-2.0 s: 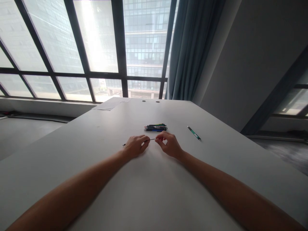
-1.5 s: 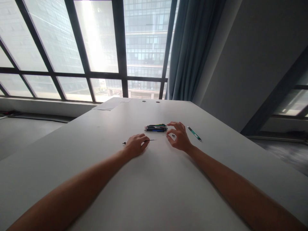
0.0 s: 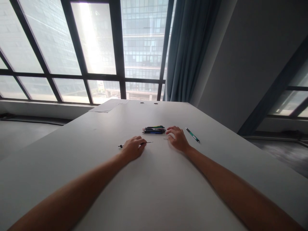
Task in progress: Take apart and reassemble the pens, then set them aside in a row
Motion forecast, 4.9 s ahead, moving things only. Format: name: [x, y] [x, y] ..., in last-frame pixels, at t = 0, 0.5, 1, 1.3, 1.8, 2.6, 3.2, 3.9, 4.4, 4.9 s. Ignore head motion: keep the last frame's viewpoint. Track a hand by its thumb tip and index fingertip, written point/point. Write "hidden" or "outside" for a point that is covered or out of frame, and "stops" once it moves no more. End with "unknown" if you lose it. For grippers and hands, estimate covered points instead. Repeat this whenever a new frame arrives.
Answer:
black and white click pen: [132, 144] [134, 145] [131, 144] [131, 144] [132, 145] [128, 145] [130, 144] [135, 143] [137, 142] [141, 135]
thin ink refill: [148, 142] [150, 143] [153, 139] [153, 139] [153, 141] [151, 139] [150, 140] [154, 138] stops
left hand: [145, 144]/[147, 144] [148, 145]/[149, 145] [146, 143]/[145, 145] [146, 143]/[144, 145] [148, 146]/[147, 146] [142, 145]/[148, 141] [143, 146]/[151, 142] [145, 149]/[157, 142] [143, 144]/[151, 140] [142, 133]/[139, 131]
right hand: [170, 136]/[166, 135] [153, 143]/[152, 145] [161, 139]/[161, 139] [160, 139]/[158, 137] [155, 141]/[154, 142] [156, 141]/[155, 144] [168, 133]/[165, 132] [161, 139]/[157, 138] stops

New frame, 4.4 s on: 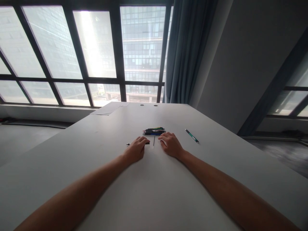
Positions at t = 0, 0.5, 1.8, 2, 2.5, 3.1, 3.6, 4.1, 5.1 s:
black and white click pen: [138, 144] [141, 136] [136, 142] [137, 141] [137, 140] [137, 140] [137, 141] [136, 142] [133, 139]
thin ink refill: [154, 141] [154, 141] [154, 141] [154, 141] [154, 141] [152, 143] [153, 150] [153, 150] [155, 140]
left hand: [144, 146]/[152, 142] [142, 135]/[140, 133] [133, 131]/[136, 137] [133, 132]/[136, 138] [140, 140]/[138, 140] [138, 141]/[140, 141] [141, 142]/[143, 140] [143, 144]/[145, 140] [140, 140]/[143, 138]
right hand: [162, 141]/[158, 140] [162, 141]/[159, 141] [171, 136]/[167, 136] [171, 137]/[167, 136] [160, 145]/[154, 141] [155, 148]/[148, 148] [154, 148]/[148, 150] [156, 148]/[154, 149] [160, 140]/[156, 141]

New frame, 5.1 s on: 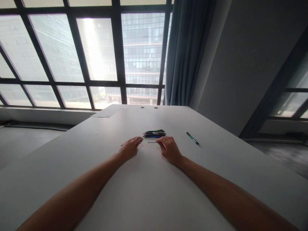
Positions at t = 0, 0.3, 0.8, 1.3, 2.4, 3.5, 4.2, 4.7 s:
black and white click pen: [132, 141] [132, 141] [134, 142] [138, 143] [139, 137] [140, 141] [137, 144] [138, 144]
tiny pen spring: [166, 143] [166, 143] [166, 143] [166, 143] [166, 143] [157, 142] [156, 143] [154, 145]
left hand: [139, 142]/[143, 140] [141, 142]/[143, 141] [143, 143]/[144, 142] [145, 146]/[148, 144] [140, 140]/[142, 136] [143, 143]/[147, 140] [144, 145]/[148, 143] [145, 147]/[149, 145]
right hand: [159, 142]/[156, 143] [159, 142]/[156, 143] [158, 143]/[155, 143] [153, 145]/[151, 144] [168, 142]/[167, 141] [159, 142]/[157, 145] [158, 143]/[157, 145] [156, 144]/[157, 147]

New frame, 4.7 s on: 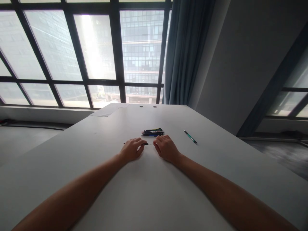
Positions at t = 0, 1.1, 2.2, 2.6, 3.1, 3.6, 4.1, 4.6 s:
small pen tip cone: [170, 140] [170, 140] [170, 140] [170, 140] [169, 140] [153, 142] stops
right hand: [154, 143]/[155, 145] [152, 145]/[152, 145] [159, 139]/[159, 136] [171, 139]/[169, 137] [170, 139]/[169, 140] [155, 143]/[153, 143] stops

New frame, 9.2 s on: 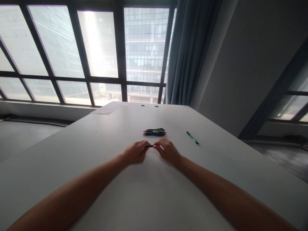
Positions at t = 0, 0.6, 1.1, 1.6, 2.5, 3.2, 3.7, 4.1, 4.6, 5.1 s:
black and white click pen: [145, 146] [145, 147] [146, 146] [146, 147] [146, 145] [148, 141] [178, 130] [181, 130] stops
small pen tip cone: [154, 146] [154, 147] [154, 146] [154, 146] [156, 144] [164, 141] [170, 139] [172, 138] stops
left hand: [148, 149]/[151, 148] [148, 149]/[150, 148] [148, 148]/[151, 147] [148, 149]/[150, 148] [149, 147]/[152, 145] [150, 146]/[149, 139] [147, 146]/[149, 146] [147, 148]/[148, 148] stops
right hand: [153, 146]/[153, 148] [153, 147]/[153, 148] [154, 146]/[154, 148] [153, 147]/[153, 147] [157, 143]/[157, 146] [157, 144]/[148, 139] [189, 116]/[184, 128] [194, 115]/[186, 129] stops

